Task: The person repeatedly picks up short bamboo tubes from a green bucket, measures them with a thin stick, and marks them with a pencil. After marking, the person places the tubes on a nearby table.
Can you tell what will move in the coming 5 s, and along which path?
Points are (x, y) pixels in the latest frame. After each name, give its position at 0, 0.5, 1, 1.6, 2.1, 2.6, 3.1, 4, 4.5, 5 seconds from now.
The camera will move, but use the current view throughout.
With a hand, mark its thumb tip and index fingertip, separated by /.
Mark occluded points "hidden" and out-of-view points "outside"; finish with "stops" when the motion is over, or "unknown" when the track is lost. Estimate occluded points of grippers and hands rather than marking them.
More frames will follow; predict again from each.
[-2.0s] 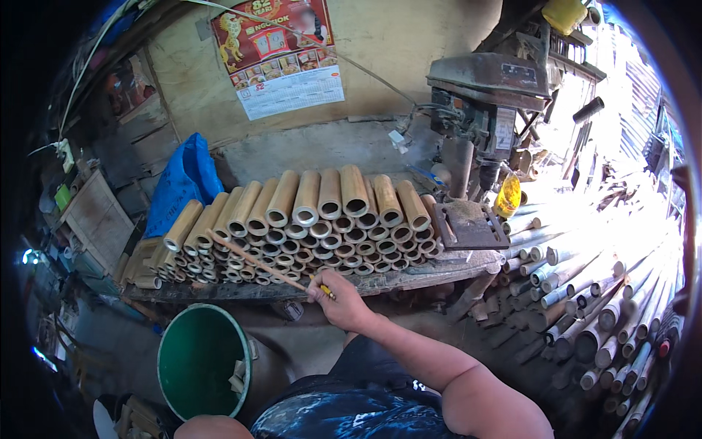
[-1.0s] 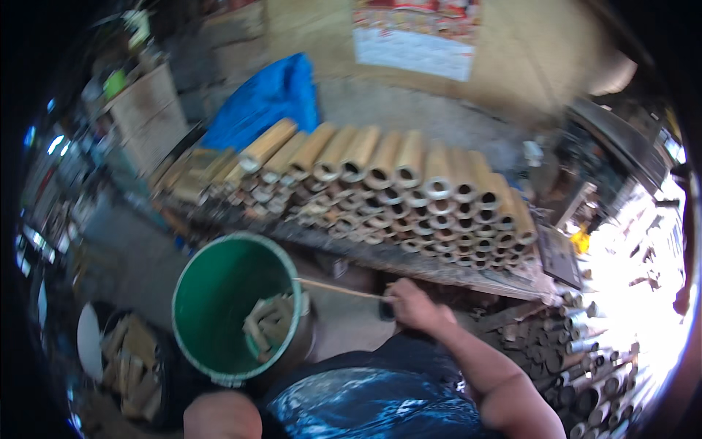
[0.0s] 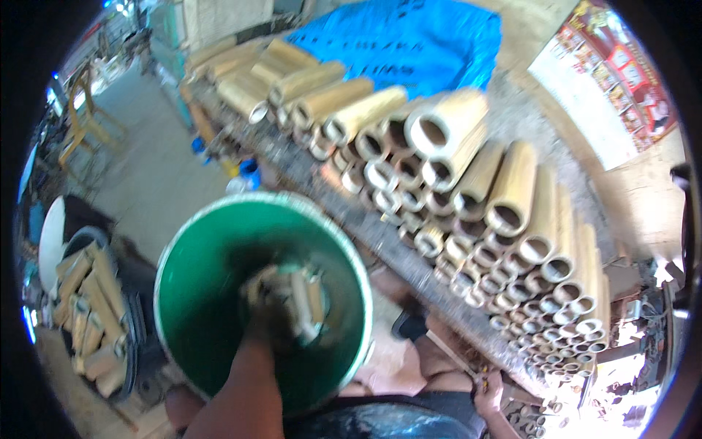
short bamboo tube: hidden hidden (290, 311) (340, 396) outside (389, 426) (379, 427) outside outside outside
thin measuring stick: (452, 354) (448, 351) (448, 344) (466, 310) (495, 338) (498, 324) (472, 333) outside outside outside
yellow pencil: (485, 382) hidden hidden (463, 381) (464, 406) hidden hidden outside outside outside
left hand: (278, 319)/(268, 305) (287, 316)/(275, 299) (290, 310)/(284, 298) (290, 424)/(290, 385) outside/(321, 432) outside/(340, 431) outside/(326, 427) outside outside outside
right hand: (478, 380)/(481, 379) (473, 377)/(475, 376) (469, 375)/(473, 373) (451, 383)/(449, 376) (453, 407)/(449, 400) (459, 390)/(452, 388) (449, 392)/(440, 391) outside outside outside

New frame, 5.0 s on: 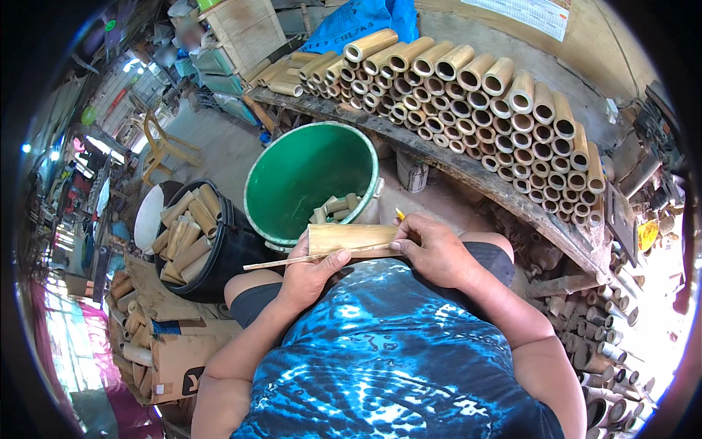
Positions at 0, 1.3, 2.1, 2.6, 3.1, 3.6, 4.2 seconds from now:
short bamboo tube: (354, 238) (346, 221) (344, 224) (347, 220) (344, 220) (343, 257) (341, 257)
thin measuring stick: (320, 257) (320, 234) (317, 239) (319, 237) (315, 237) (313, 264) (312, 264)
yellow pencil: (404, 219) (427, 200) (424, 198) (427, 197) (432, 203) (432, 241) (457, 221)
left hand: (345, 251)/(338, 234) (305, 233)/(321, 227) (292, 237)/(316, 228) (304, 234)/(322, 226) (301, 235)/(319, 227) (298, 258)/(316, 254) (293, 258)/(314, 260)
right hand: (396, 244)/(402, 236) (410, 214)/(410, 213) (408, 212)/(404, 208) (412, 216)/(407, 203) (414, 226)/(416, 191) (439, 293)/(413, 222) (467, 217)/(429, 209)

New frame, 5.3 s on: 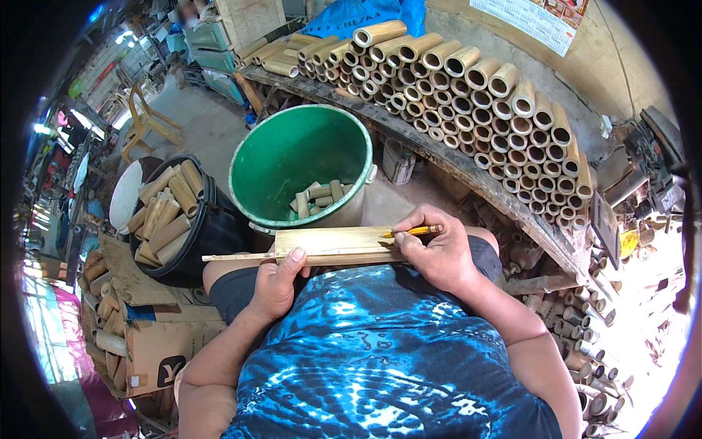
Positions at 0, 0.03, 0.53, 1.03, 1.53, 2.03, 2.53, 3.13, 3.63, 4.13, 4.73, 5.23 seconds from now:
short bamboo tube: hidden hidden (340, 246) (338, 244) (339, 244) (336, 244) (333, 245) (326, 244) (322, 244) (319, 242) (332, 237) (333, 225)
thin measuring stick: hidden hidden (305, 256) (303, 257) (301, 256) (301, 257) (300, 259) (299, 259) (300, 258) (300, 257) (298, 252) (300, 241)
yellow pencil: (412, 232) (412, 232) (405, 242) (396, 241) (388, 240) (381, 242) (374, 243) (358, 246) (351, 244) (344, 245) (425, 209) (421, 216)
right hand: (397, 239)/(396, 236) (397, 238)/(396, 234) (393, 246)/(392, 243) (386, 245)/(384, 241) (376, 243)/(375, 239) (368, 249)/(368, 242) (364, 249)/(362, 244) (345, 253)/(345, 244) (337, 253)/(338, 244) (332, 249)/(329, 246) (400, 225)/(406, 198) (396, 225)/(404, 216)

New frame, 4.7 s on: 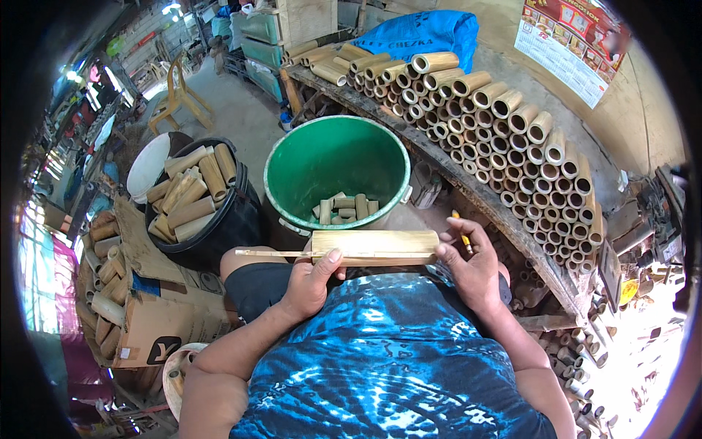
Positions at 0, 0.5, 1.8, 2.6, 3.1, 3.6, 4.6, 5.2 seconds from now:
short bamboo tube: (375, 246) (379, 235) (390, 229) (384, 231) (382, 255) (381, 257) (376, 255) (371, 255)
thin measuring stick: (339, 255) (345, 244) (359, 240) (350, 239) (348, 255) (346, 257) stops
yellow pencil: (463, 235) (459, 240) (469, 238) (461, 233) (444, 249) (437, 257) (417, 256) (403, 258)
left hand: (336, 251)/(344, 251) (330, 241)/(341, 225) (332, 239)/(347, 225) (331, 237)/(350, 232) (332, 248)/(347, 246) (333, 250)/(347, 247) (339, 255)/(350, 247) (340, 255)/(350, 250)
right hand: (439, 245)/(447, 222) (436, 245)/(443, 237) (452, 235)/(449, 229) (447, 238)/(445, 228) (434, 252)/(429, 244) (425, 258)/(425, 252) (408, 260)/(406, 252) (390, 262)/(392, 256)

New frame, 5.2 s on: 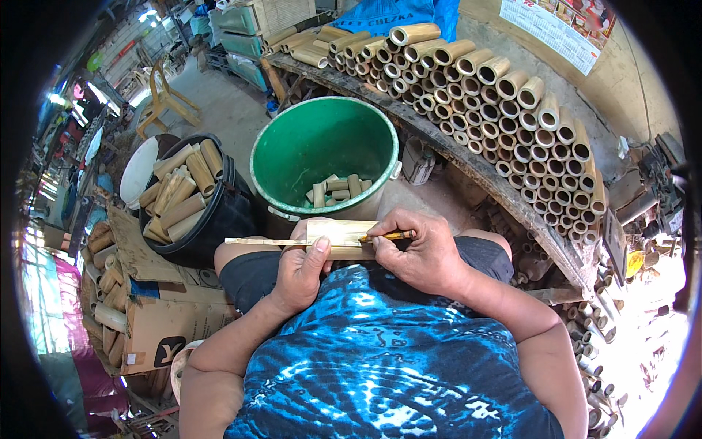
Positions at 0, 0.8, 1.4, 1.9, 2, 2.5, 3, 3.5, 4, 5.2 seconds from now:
short bamboo tube: (356, 235) (363, 218) (373, 211) (376, 209) (375, 207) (373, 209) (361, 228) (364, 239) stops
thin measuring stick: (332, 244) (325, 230) (336, 236) (341, 225) (340, 222) (338, 224) (328, 230) (332, 242) (331, 244) (332, 249)
yellow pencil: (388, 236) (447, 212) (455, 198) (457, 201) (455, 199) (452, 203) (444, 224) (443, 219) (429, 225) (451, 205)
left hand: (323, 238)/(335, 231) (309, 227)/(316, 206) (323, 235)/(323, 203) (323, 228)/(329, 202) (321, 224)/(327, 199) (317, 225)/(324, 201) (303, 228)/(322, 221) (307, 236)/(321, 225) (308, 241)/(319, 226) (308, 245)/(318, 225)
right hand: (375, 241)/(377, 234) (423, 220)/(431, 202) (443, 205)/(448, 197) (447, 200)/(444, 194) (445, 201)/(440, 190) (441, 203)/(434, 192) (430, 229)/(424, 215) (432, 226)/(422, 215) (421, 230)/(417, 226) (440, 206)/(435, 203)

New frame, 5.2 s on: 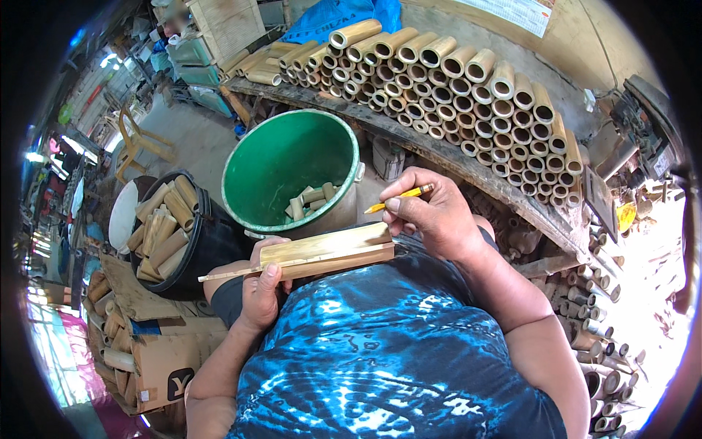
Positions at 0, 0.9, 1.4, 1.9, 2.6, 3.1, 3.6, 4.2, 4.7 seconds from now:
short bamboo tube: (327, 250) (308, 260) (305, 257) (318, 235) (328, 239) (328, 234) (279, 208) (262, 213) (257, 128)
thin measuring stick: (298, 262) (287, 268) (288, 266) (289, 252) (298, 247) (290, 227) (389, 182) (424, 190) (412, 194)
yellow pencil: (400, 199) (325, 244) (328, 247) (419, 188) (401, 194) (392, 185) (452, 188) (470, 207) (462, 210)
left hand: (273, 263)/(283, 241) (285, 266)/(289, 244) (284, 265)/(289, 245) (267, 255)/(277, 234) (274, 248)/(289, 234) (288, 253)/(295, 237) (247, 221)/(252, 217) (239, 226)/(242, 225) (232, 153)/(244, 149)
right hand: (389, 201)/(384, 199) (317, 253)/(315, 243) (319, 254)/(317, 250) (400, 207)/(399, 188) (391, 207)/(385, 197) (389, 214)/(397, 207) (448, 202)/(453, 203) (466, 216)/(469, 216) (457, 222)/(461, 220)

